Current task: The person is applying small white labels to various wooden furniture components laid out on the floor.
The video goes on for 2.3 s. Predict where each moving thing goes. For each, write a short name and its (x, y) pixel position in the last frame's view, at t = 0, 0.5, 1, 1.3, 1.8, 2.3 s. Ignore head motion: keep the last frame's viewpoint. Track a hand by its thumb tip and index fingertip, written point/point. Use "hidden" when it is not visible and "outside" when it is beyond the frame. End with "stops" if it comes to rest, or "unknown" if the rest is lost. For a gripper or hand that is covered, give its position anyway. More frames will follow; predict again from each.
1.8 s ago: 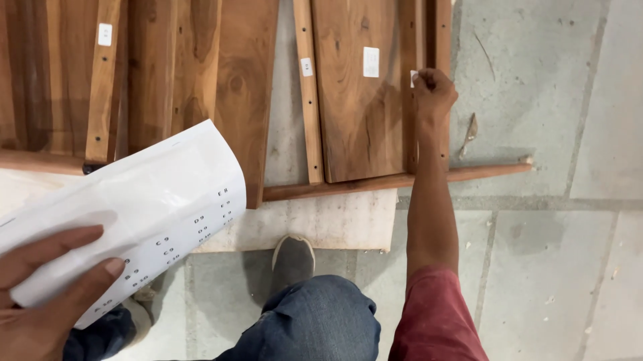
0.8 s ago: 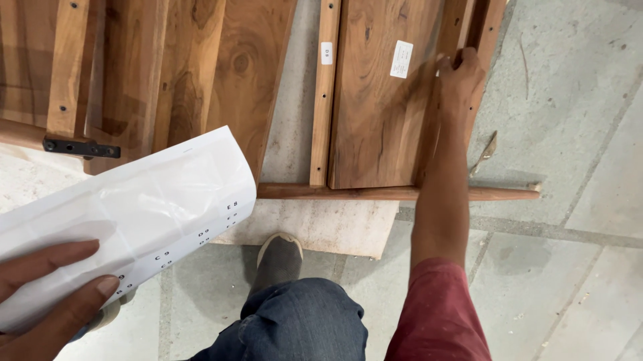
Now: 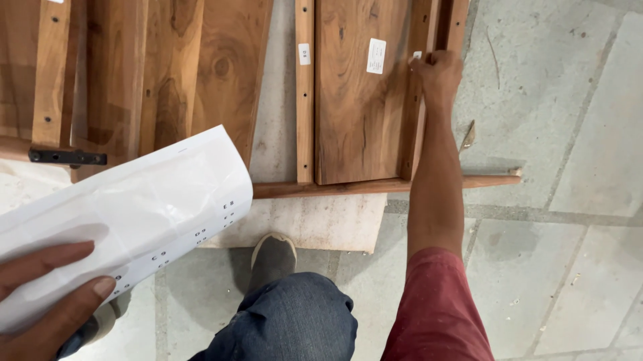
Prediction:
white label sheets printed with codes: (131, 219) (142, 198) (129, 198) (144, 194) (156, 199) (125, 187)
small white label: (417, 56) (395, 52) stops
small white label E8: (228, 205) (245, 191) (214, 179) (231, 183) (247, 179) (434, 64)
left hand: (108, 285)/(91, 256) (127, 276)/(118, 248) (102, 249)/(91, 207) (110, 252)/(100, 209) (110, 248)/(105, 201) (100, 230)/(92, 189)
right hand: (411, 60)/(422, 63) (426, 73)/(431, 66) (268, 193)/(256, 154) (241, 189)/(231, 150) (250, 185)/(246, 165) (433, 69)/(437, 61)

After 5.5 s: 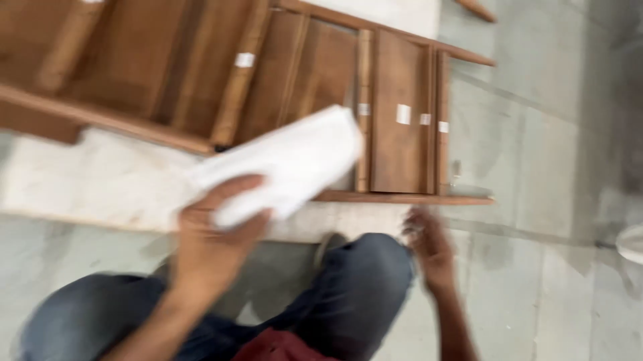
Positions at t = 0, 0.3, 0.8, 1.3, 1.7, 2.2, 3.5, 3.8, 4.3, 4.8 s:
white label sheets printed with codes: (281, 165) (247, 192) (141, 175) (43, 228) outside outside outside outside outside outside
left hand: (263, 213)/(258, 184) (225, 235)/(218, 195) (205, 252)/(159, 217) (96, 292)/(73, 244) (64, 319)/outside (19, 347)/outside outside outside/(11, 297) outside outside/(5, 336)
right hand: (409, 241)/(409, 218) (367, 183)/(399, 118) unknown

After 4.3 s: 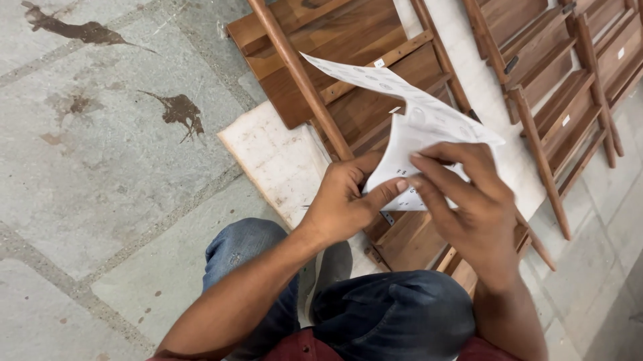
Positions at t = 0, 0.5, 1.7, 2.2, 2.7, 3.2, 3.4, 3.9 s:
white label sheets printed with codes: (427, 135) (409, 141) (404, 138) (401, 138) (348, 98) (365, 99) (360, 98) (353, 93)
small white label F8: (402, 172) hidden (393, 173) (391, 174) (467, 130) (376, 173) (371, 171) (371, 170)
left hand: (406, 181)/(409, 165) (409, 194)/(397, 178) (393, 187)/(389, 167) (388, 181)/(385, 162) (352, 136)/(345, 116) (353, 108)/(338, 91) (345, 115)/(331, 93) (340, 112)/(325, 93)
right hand: (414, 177)/(417, 156) (404, 176)/(406, 155) (390, 179)/(403, 169) (393, 176)/(396, 163) (462, 139)/(479, 125) (378, 174)/(377, 172) (373, 171)/(373, 169) (368, 176)/(377, 170)

